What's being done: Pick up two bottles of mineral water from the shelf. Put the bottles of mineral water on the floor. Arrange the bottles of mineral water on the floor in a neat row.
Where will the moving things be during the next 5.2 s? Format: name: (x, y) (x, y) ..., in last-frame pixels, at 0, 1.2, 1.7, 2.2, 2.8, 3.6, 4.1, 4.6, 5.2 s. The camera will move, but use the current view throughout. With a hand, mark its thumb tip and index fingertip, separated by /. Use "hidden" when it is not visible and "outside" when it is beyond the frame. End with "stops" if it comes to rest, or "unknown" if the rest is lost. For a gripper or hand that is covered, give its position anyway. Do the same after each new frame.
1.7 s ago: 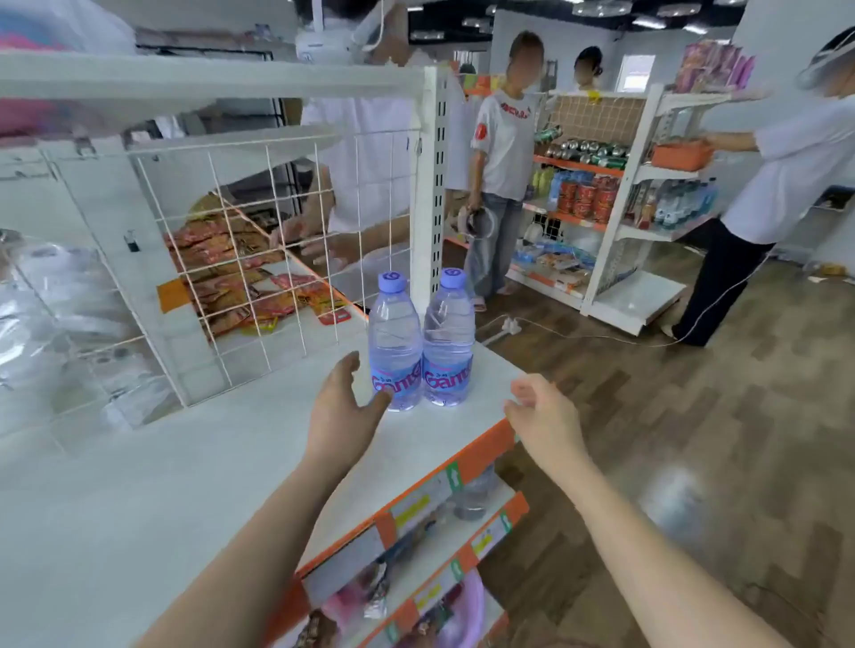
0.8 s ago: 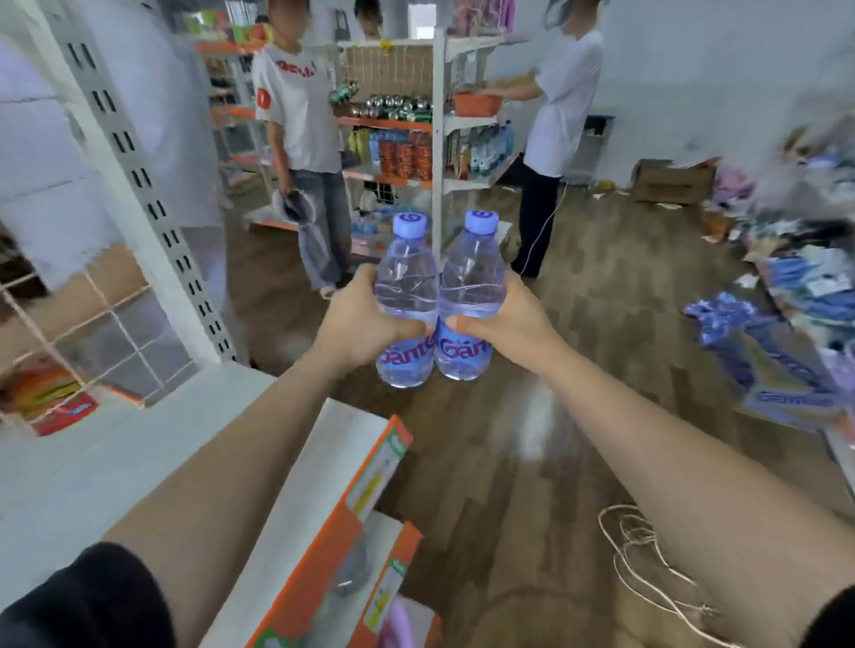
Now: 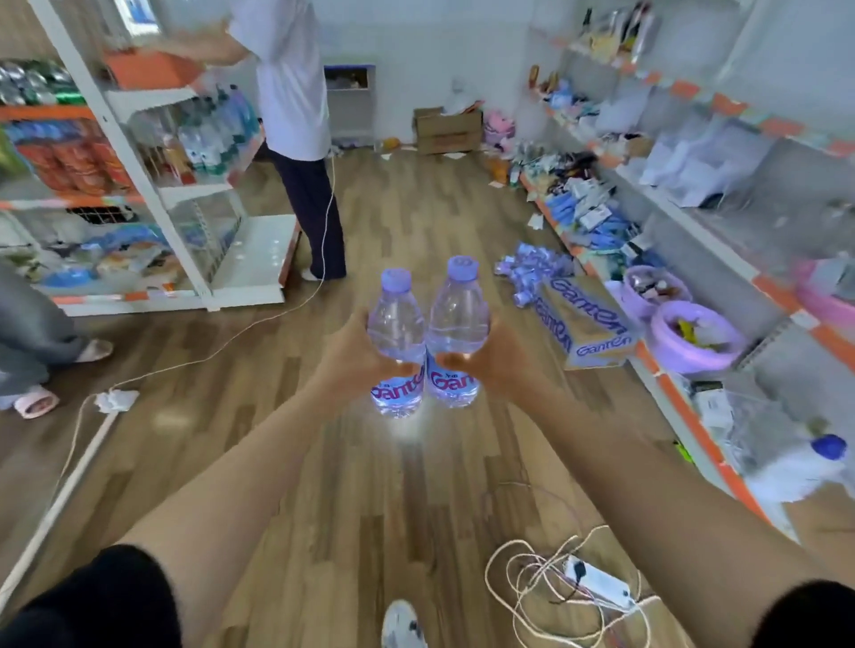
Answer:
Ganten water bottle: (397, 345) (487, 170) (508, 181) (525, 203) (527, 284) (532, 300) stops
Ganten water bottle: (457, 334) (508, 171) (523, 186) (535, 207) (533, 292) (537, 308) stops
left hand: (414, 369)/(399, 336) (489, 175)/(490, 167) (507, 186)/(513, 177) (521, 204)/(529, 204) (523, 288)/(526, 283) (528, 302)/(539, 295) (527, 301)/(537, 296) (536, 264)/(542, 266) (562, 265)/(566, 267)
right hand: (431, 353)/(445, 316) (501, 178)/(506, 181) (516, 188)/(528, 192) (524, 205)/(538, 213) (526, 292)/(537, 295) (530, 308)/(544, 311) (526, 306)/(545, 311) (548, 269)/(554, 272) (568, 277)/(565, 275)

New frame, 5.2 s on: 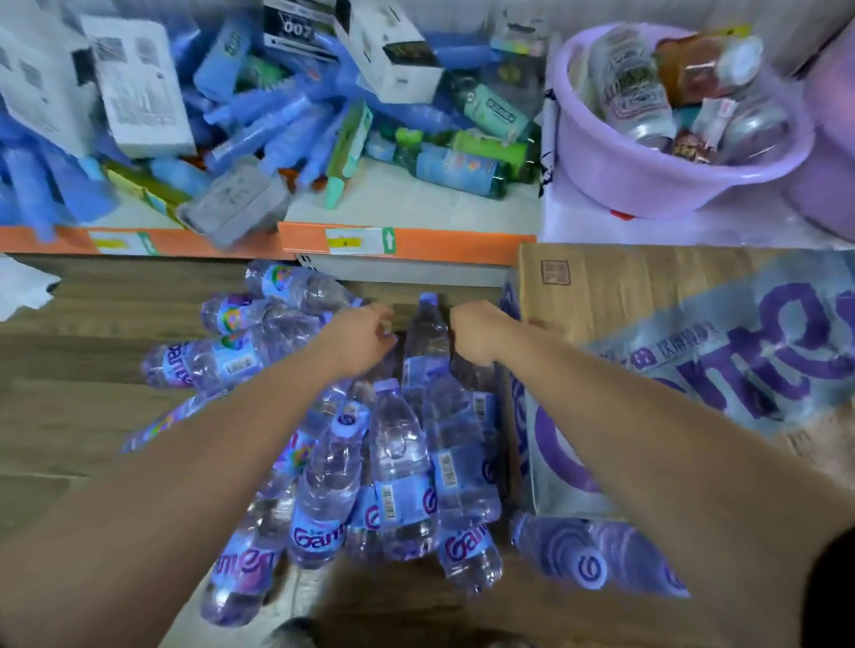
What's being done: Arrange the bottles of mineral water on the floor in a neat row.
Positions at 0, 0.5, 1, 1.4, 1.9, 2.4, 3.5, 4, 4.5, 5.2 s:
Ganten water bottle: (426, 345) (427, 356) (423, 342) (424, 321) (422, 299) (421, 298) (419, 295) (424, 303) (416, 292) (420, 285)
Ganten water bottle: (478, 394) (477, 387) (476, 378) (469, 361) (466, 310) (463, 307) (457, 313) stops
Ganten water bottle: (399, 468) (399, 468) (399, 468) (399, 468) (399, 468) (399, 468) (426, 399) (428, 404) (424, 356) (417, 366)
left hand: (390, 333)/(388, 317) (447, 309)/(433, 312) (436, 298)/(428, 290) (443, 298)/(434, 275) (436, 273)/(428, 247) (434, 276)/(428, 248) (435, 274)/(438, 243) (440, 277)/(438, 252) (420, 271)/(430, 258) (433, 361)/(430, 293)
right hand: (469, 339)/(469, 352) (456, 333)/(457, 328) (459, 328)/(472, 336) (444, 304)/(464, 309) (475, 273)/(472, 257) (474, 254)/(490, 249) (414, 348)/(440, 335) (423, 329)/(439, 323) (404, 322)/(427, 309) (426, 299)/(420, 317)

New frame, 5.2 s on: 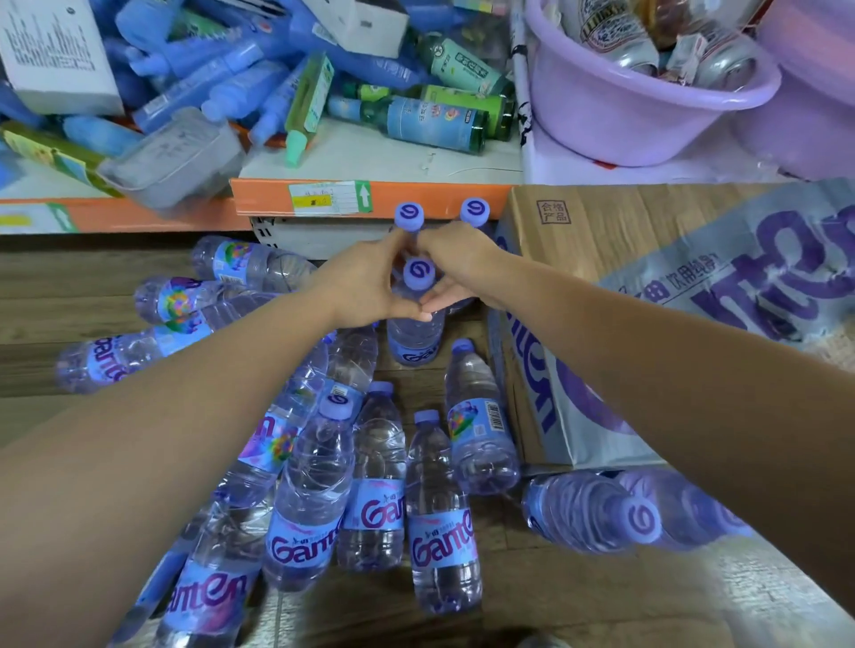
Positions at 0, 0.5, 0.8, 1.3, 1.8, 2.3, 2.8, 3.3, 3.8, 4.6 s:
Ganten water bottle: (415, 315) (409, 303) (404, 298) (409, 319) (413, 336) (416, 330) (413, 332) (416, 331) (417, 327) (420, 317)
Ganten water bottle: (478, 417) (475, 414) (476, 419) (478, 415) (483, 347) (473, 325) (471, 320) (476, 325) (474, 324) (471, 315)
Ganten water bottle: (310, 492) (310, 492) (310, 492) (310, 492) (310, 492) (310, 492) (310, 492) (310, 492) (310, 492) (353, 501)
Ganten water bottle: (441, 516) (441, 516) (441, 516) (441, 516) (441, 516) (441, 516) (441, 516) (441, 516) (441, 516) (489, 508)
left hand: (429, 317)/(419, 244) (423, 283)/(427, 258) (421, 287)/(429, 262) (414, 292)/(429, 273) (431, 280)/(428, 259) (431, 284)/(427, 260) (428, 284)/(426, 254) (423, 280)/(419, 252) (420, 300)/(417, 258) (416, 425)/(395, 405)
right hand: (417, 245)/(410, 267) (457, 327)/(455, 334) (454, 354)/(456, 358) (459, 323)/(458, 329) (493, 266)/(497, 271) (460, 274)/(479, 277) (471, 275)/(487, 242) (466, 271)/(486, 244) (463, 272)/(486, 235) (450, 418)/(471, 414)

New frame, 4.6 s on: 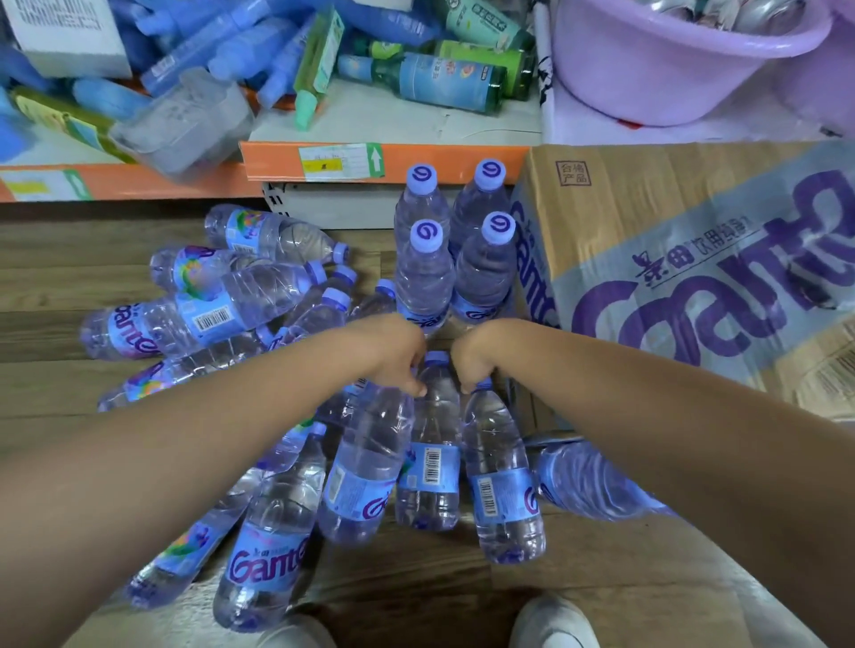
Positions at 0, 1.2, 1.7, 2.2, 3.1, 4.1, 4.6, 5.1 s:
Ganten water bottle: (366, 461) (419, 338) (411, 336) (388, 308) (377, 302) (425, 351) (430, 353) (427, 327)
Ganten water bottle: (501, 472) (493, 335) (489, 348) (491, 317) stops
Ganten water bottle: (430, 446) (430, 446) (430, 446) (429, 458) (406, 541) (492, 394) (482, 390) (479, 395)
left hand: (429, 391)/(408, 372) (429, 284)/(429, 268) (426, 287)/(425, 261) (412, 262)/(411, 237) (411, 246)/(417, 223) (424, 317)/(433, 301) (439, 324)/(449, 312) (387, 260)/(377, 264)
right hand: (462, 386)/(484, 381) (486, 264)/(504, 287) (456, 293)/(495, 279) (430, 400)/(437, 416) (433, 452)/(421, 447) (482, 349)/(514, 354) (471, 358)/(505, 353) (439, 345)/(501, 330)

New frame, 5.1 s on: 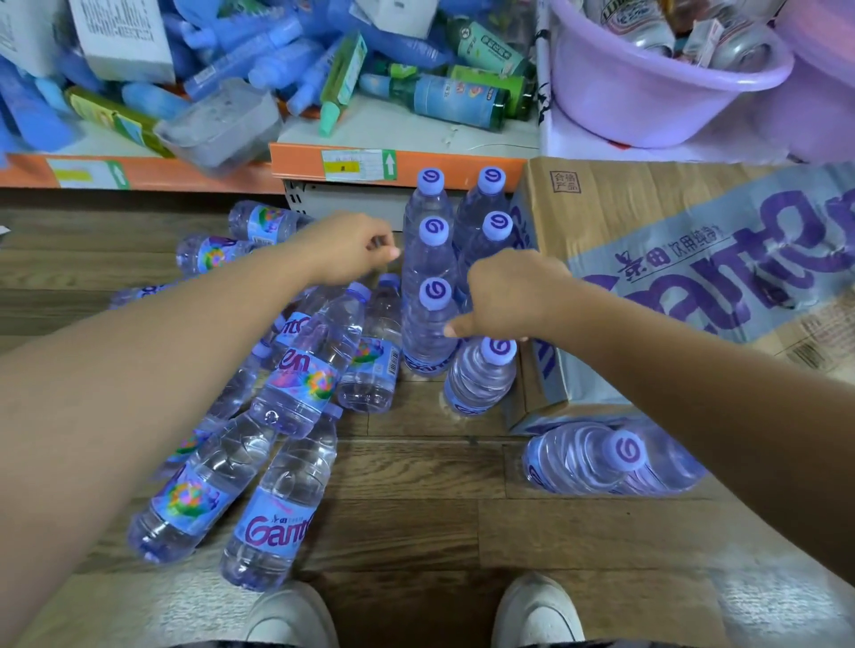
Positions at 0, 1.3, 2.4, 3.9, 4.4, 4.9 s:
Ganten water bottle: (315, 363) (302, 366) (410, 396) (418, 390) stops
Ganten water bottle: (373, 347) (373, 347) (371, 363) (351, 398) (340, 401) (326, 353)
Ganten water bottle: (281, 501) (281, 501) (281, 501) (281, 501) (339, 529) (405, 560)
left hand: (397, 250)/(388, 255) (293, 290)/(298, 302) (399, 313)/(389, 289) (388, 341)/(377, 330) (365, 351)/(350, 346) (358, 301)/(352, 293)
right hand: (441, 322)/(496, 307) (341, 302)/(351, 312) (407, 370)/(400, 380) (495, 423)/(516, 450) unknown

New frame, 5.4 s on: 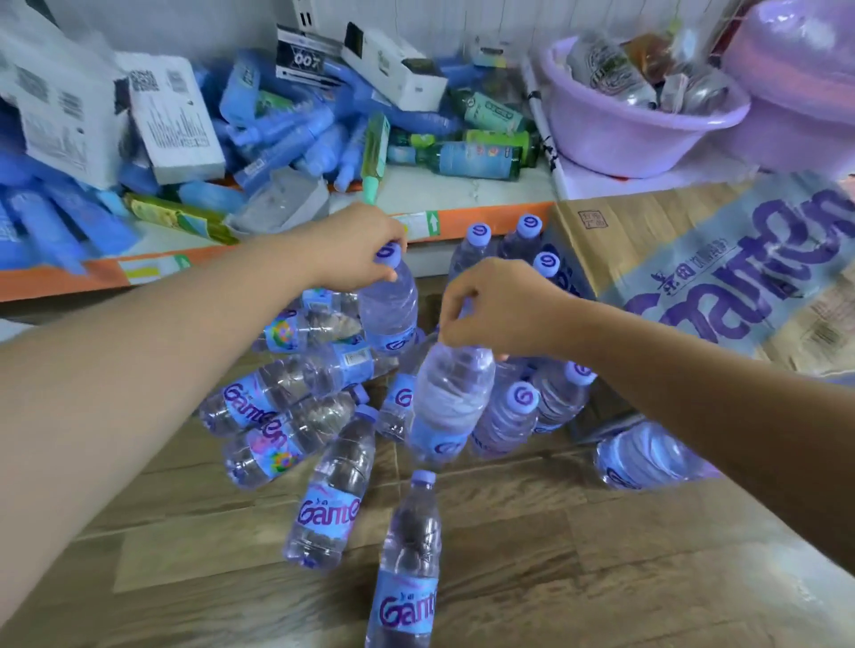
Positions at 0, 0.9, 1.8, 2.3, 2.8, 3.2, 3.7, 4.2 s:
Ganten water bottle: (387, 302) (397, 260) (377, 267) (367, 271) (371, 275) (377, 276) (426, 279) (432, 293)
Ganten water bottle: (450, 394) (439, 274) (424, 268) (419, 252) (419, 252) (419, 252) hidden hidden
Ganten water bottle: (403, 394) (403, 394) (403, 394) (403, 394) (418, 395) (409, 393) (450, 373) (450, 368)
left hand: (397, 273)/(396, 252) (391, 235)/(399, 213) (377, 233)/(377, 209) (363, 231)/(365, 209) (363, 242)/(365, 217) (376, 244)/(379, 219) (437, 238)/(438, 216) (443, 259)/(450, 234)
right hand: (449, 326)/(449, 335) (439, 251)/(438, 251) (418, 258)/(436, 224) (438, 301)/(433, 297) (432, 338)/(406, 317) (419, 352)/(405, 327) (456, 361)/(437, 350) (451, 352)/(442, 341)

